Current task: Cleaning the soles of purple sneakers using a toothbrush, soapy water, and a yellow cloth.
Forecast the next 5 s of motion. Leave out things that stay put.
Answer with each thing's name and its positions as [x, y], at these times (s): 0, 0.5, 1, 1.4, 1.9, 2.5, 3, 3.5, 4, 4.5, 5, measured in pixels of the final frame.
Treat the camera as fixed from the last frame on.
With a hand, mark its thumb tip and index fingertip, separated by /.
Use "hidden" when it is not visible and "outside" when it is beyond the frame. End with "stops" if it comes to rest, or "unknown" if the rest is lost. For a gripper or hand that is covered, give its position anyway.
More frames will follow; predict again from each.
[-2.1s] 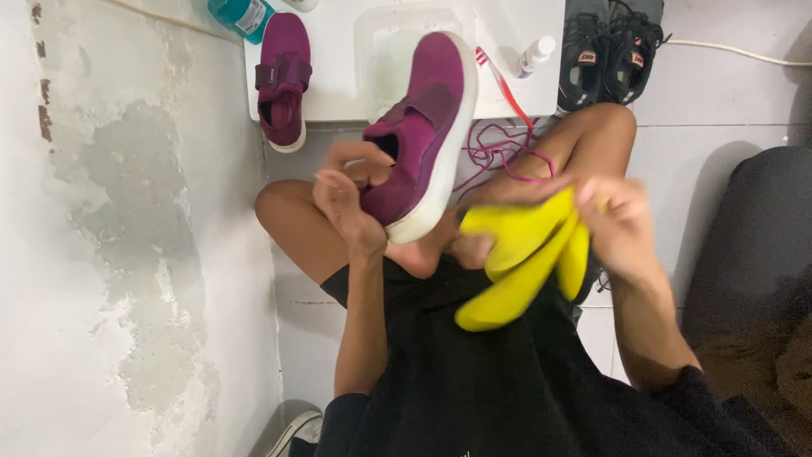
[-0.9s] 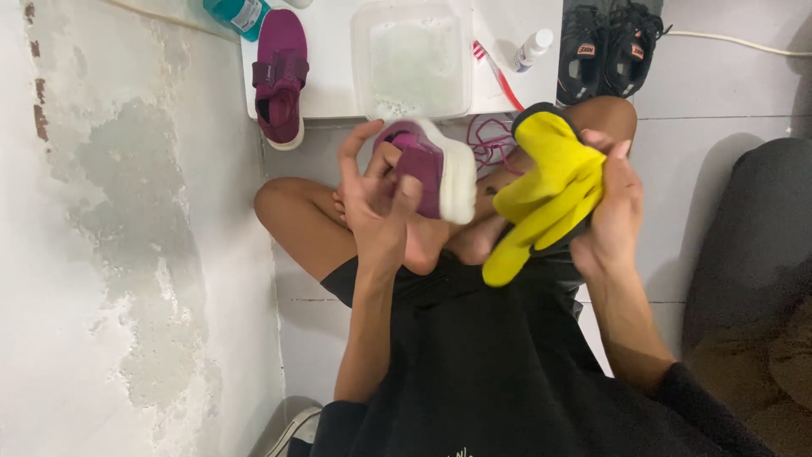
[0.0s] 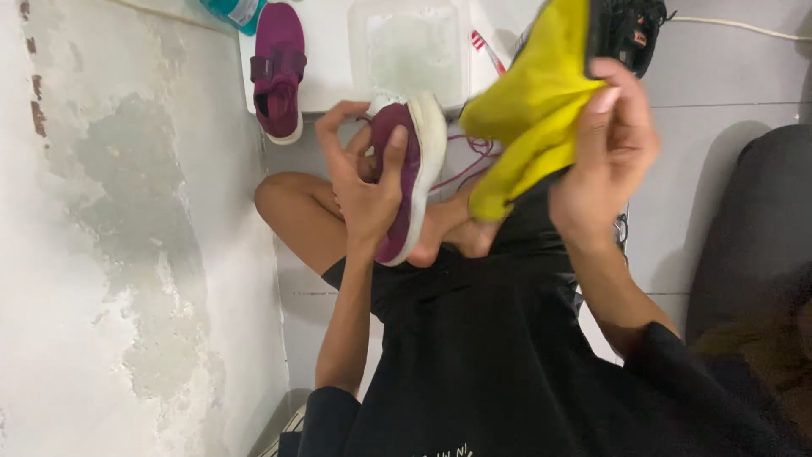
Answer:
purple sneaker with white sole: [411, 175] [415, 213] [395, 158] [393, 161] [415, 198] [382, 170] [397, 178] [409, 198] [405, 196] [397, 257] [345, 258]
yellow and gray cloth: [538, 112] [409, 124] [459, 244] [519, 197] [491, 168] [506, 203] [533, 194] [501, 171] [498, 174] [505, 274] [452, 247]
left hand: [400, 138]/[359, 107] [362, 114]/[337, 96] [331, 100]/[311, 96] [345, 107]/[327, 89] [433, 142]/[428, 136] [385, 121]/[385, 109] [412, 201]/[359, 86] [494, 203]/[475, 166] [488, 195]/[477, 172] [486, 281]/[490, 257] [419, 252]/[424, 262]
right hand: [599, 100]/[586, 70] [432, 191]/[404, 184] [476, 281]/[462, 275] [576, 132]/[561, 126] [537, 159]/[538, 90] [514, 252]/[508, 248] [575, 190]/[517, 171] [534, 158]/[489, 187] [516, 189]/[480, 193] [530, 330]/[534, 273] [685, 275]/[574, 166]

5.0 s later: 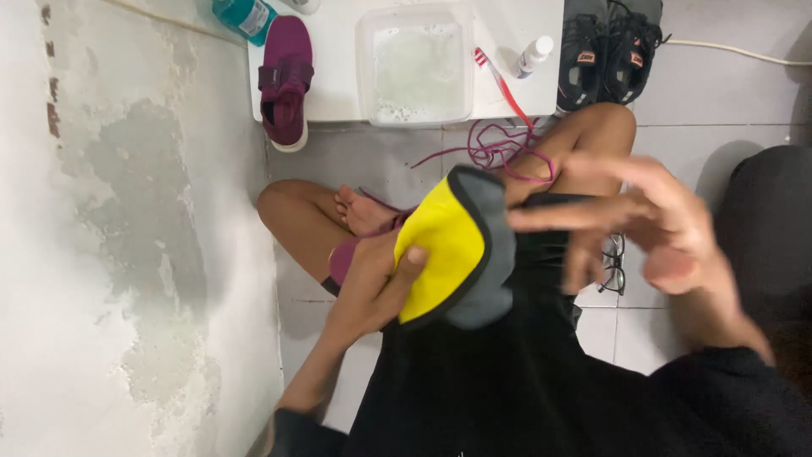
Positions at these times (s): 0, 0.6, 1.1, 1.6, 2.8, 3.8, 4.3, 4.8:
purple sneaker with white sole: [349, 256] [385, 248] [375, 255] [386, 248] [411, 231] [425, 222] [376, 167] [430, 165]
yellow and gray cloth: [454, 248] [484, 217] [482, 240] [480, 233] [474, 205] [486, 131] [469, 208] [528, 99]
left hand: [422, 251]/[426, 263] [475, 232]/[476, 203] [475, 233]/[457, 244] [495, 235]/[477, 229] [459, 227]/[448, 192] [427, 170]/[388, 121] [315, 129]/[294, 110] [399, 144]/[370, 120]
right hand: [681, 271]/[574, 168] [623, 198]/[518, 82] [628, 214]/[541, 99] [465, 190]/[449, 137] [507, 166]/[510, 158] [478, 196]/[471, 194] [519, 211]/[511, 213] [543, 155]/[534, 156]

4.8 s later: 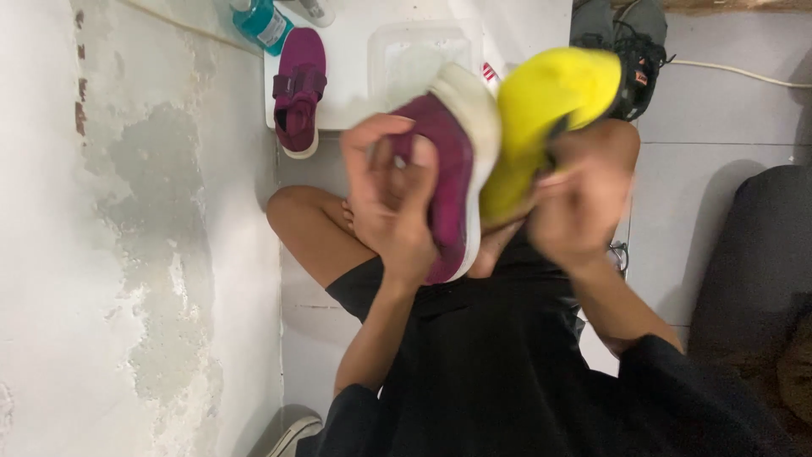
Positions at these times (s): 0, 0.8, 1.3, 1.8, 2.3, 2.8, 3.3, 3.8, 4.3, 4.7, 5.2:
purple sneaker with white sole: [450, 171] [389, 160] [381, 161] [393, 157] [385, 138] [430, 157] [456, 153] [454, 163] [432, 186] [430, 185] [430, 165]
yellow and gray cloth: [546, 114] [544, 226] [480, 245] [563, 175] [475, 236] [494, 165] [499, 200] [504, 200] [503, 182] [558, 131] [495, 158]
left hand: [421, 149]/[395, 124] [331, 128]/[311, 112] [307, 122]/[298, 105] [321, 116]/[310, 100] [329, 109]/[311, 99] [357, 102]/[352, 82] [472, 191]/[403, 94] [456, 210]/[419, 114] [392, 169]/[418, 194] [425, 173]/[423, 222] [455, 195]/[433, 212]
right hand: [557, 169]/[548, 169] [601, 135]/[573, 134] [486, 260]/[486, 254] [588, 183]/[564, 157] [484, 256]/[466, 235] [559, 184]/[463, 164] [513, 234]/[484, 144] [522, 233]/[484, 156] [508, 240]/[484, 160] [575, 136]/[561, 119] [483, 171]/[477, 155]

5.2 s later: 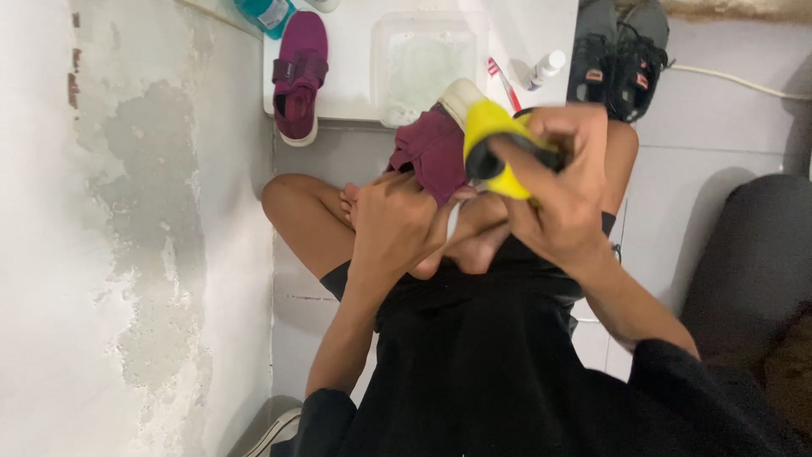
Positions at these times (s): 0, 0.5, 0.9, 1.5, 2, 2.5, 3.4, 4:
purple sneaker with white sole: [434, 155] [424, 147] [460, 162] [443, 186] [442, 188] [405, 165] [429, 168] [444, 161]
yellow and gray cloth: [502, 150] [480, 247] [543, 165] [534, 200] [388, 158] [473, 215] [466, 227] [466, 227]
left hand: [459, 187]/[435, 204] [444, 168]/[418, 207] [479, 196]/[471, 202] [453, 225]/[472, 200] [460, 218]/[445, 211] [380, 170]/[387, 201] [442, 182]/[405, 144] [378, 160]/[384, 155]
right hand: [490, 163]/[484, 146] [486, 250]/[483, 256] [534, 175]/[524, 163] [502, 148]/[495, 146] [471, 197]/[464, 203] [451, 250]/[439, 238] [463, 239]/[476, 146] [495, 177]/[528, 109]

